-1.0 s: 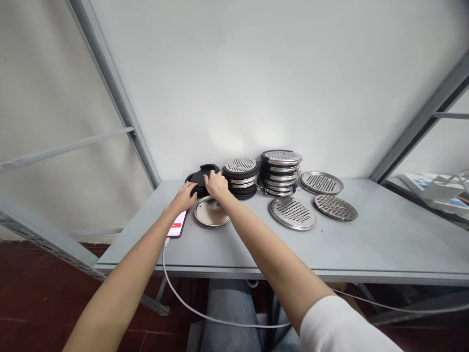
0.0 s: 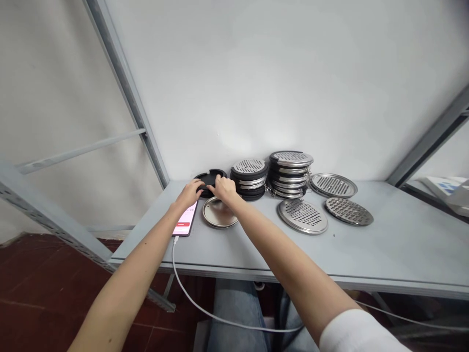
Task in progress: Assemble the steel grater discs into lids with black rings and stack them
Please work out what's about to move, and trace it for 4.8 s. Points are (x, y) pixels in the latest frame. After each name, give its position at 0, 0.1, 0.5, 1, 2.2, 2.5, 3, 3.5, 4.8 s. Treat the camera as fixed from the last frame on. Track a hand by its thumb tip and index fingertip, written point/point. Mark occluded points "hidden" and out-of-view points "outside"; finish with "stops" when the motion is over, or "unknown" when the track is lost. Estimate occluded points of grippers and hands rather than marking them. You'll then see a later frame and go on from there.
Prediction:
left hand: (202, 190)/(205, 185) (202, 188)/(200, 178) (200, 193)/(198, 182) (199, 192)/(200, 185) (202, 192)/(203, 187) (202, 192)/(204, 186) (202, 192)/(204, 186) (202, 191)/(203, 185) (201, 180)/(196, 177)
right hand: (208, 185)/(218, 181) (208, 185)/(218, 182) (211, 188)/(219, 181) (214, 189)/(221, 183) (214, 188)/(218, 185) (214, 188)/(219, 185) (220, 195)/(218, 181) (223, 190)/(224, 182) (217, 181)/(222, 182)

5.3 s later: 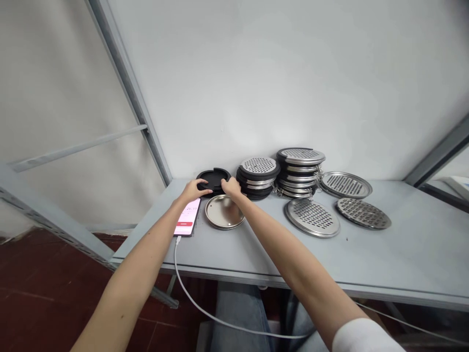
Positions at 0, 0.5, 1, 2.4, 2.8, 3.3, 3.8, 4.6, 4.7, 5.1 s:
slotted steel lid: (313, 216) (313, 216) (313, 216) (313, 216) (306, 216) (301, 213) (288, 215) (281, 214) stops
left hand: (211, 191)/(207, 183) (208, 190)/(204, 185) (208, 187)/(203, 183) (209, 188)/(207, 172) (274, 219)/(280, 219) (265, 216)/(270, 219) (272, 227)/(274, 215) (278, 231)/(274, 213) stops

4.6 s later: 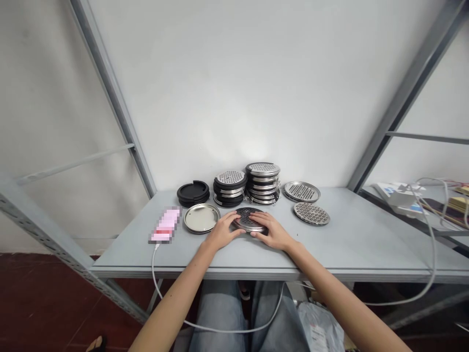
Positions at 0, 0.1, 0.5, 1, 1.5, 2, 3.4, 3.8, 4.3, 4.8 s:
left hand: (244, 231)/(242, 217) (244, 232)/(242, 217) (243, 234)/(242, 218) (245, 234)/(241, 217) (243, 232)/(241, 215) (245, 232)/(242, 217) (246, 232)/(244, 220) (245, 231)/(245, 221) (247, 228)/(229, 203) (247, 229)/(231, 205)

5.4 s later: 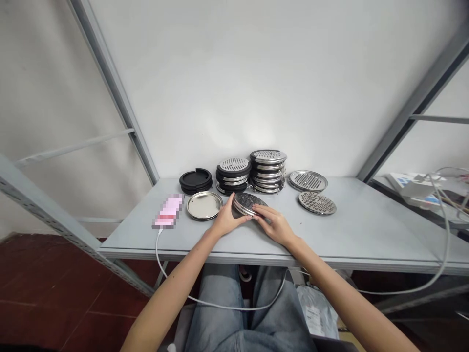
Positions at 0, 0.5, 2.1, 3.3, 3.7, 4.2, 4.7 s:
slotted steel lid: (251, 203) (251, 204) (312, 196) hidden (307, 178) stops
left hand: (250, 218)/(234, 192) (250, 219)/(234, 193) (250, 227)/(244, 207) (250, 227)/(242, 207) (249, 224)/(242, 205) stops
right hand: (256, 218)/(251, 209) (257, 218)/(251, 211) (336, 194)/(337, 197) unknown

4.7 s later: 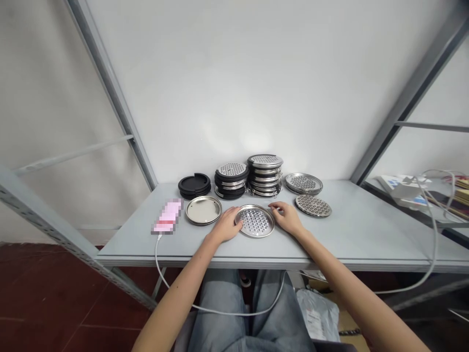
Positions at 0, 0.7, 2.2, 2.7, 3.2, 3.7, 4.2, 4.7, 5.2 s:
right hand: (273, 209)/(268, 208) (269, 215)/(265, 216) (269, 216)/(266, 219) (270, 215)/(266, 219) (267, 214)/(266, 216) (267, 214)/(263, 210) unknown

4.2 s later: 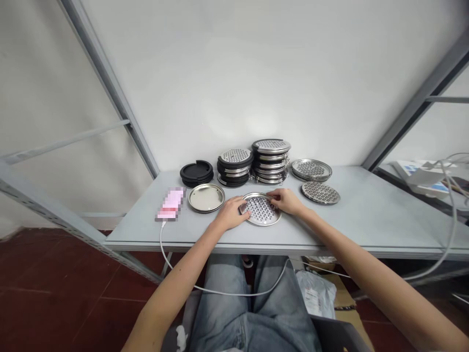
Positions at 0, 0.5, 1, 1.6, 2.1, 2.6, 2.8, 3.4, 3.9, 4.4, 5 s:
thin steel grater disc: (261, 209) (261, 209) (260, 208) (261, 207) (269, 190) (270, 186) (295, 177) (321, 188) (318, 189) (322, 190) (322, 190)
shallow round steel tray: (261, 210) (261, 210) (259, 210) (260, 210) (258, 208) (258, 208) (257, 207) (257, 208) (257, 208) (257, 208) (250, 206)
left hand: (250, 213)/(249, 203) (250, 212)/(248, 202) (249, 211)/(249, 201) (249, 211)/(249, 202) (241, 203)/(246, 196) (246, 205)/(243, 192) (245, 205)/(244, 196) (244, 205)/(245, 199) (244, 205)/(244, 199) (255, 223)/(248, 197) (262, 219)/(251, 191)

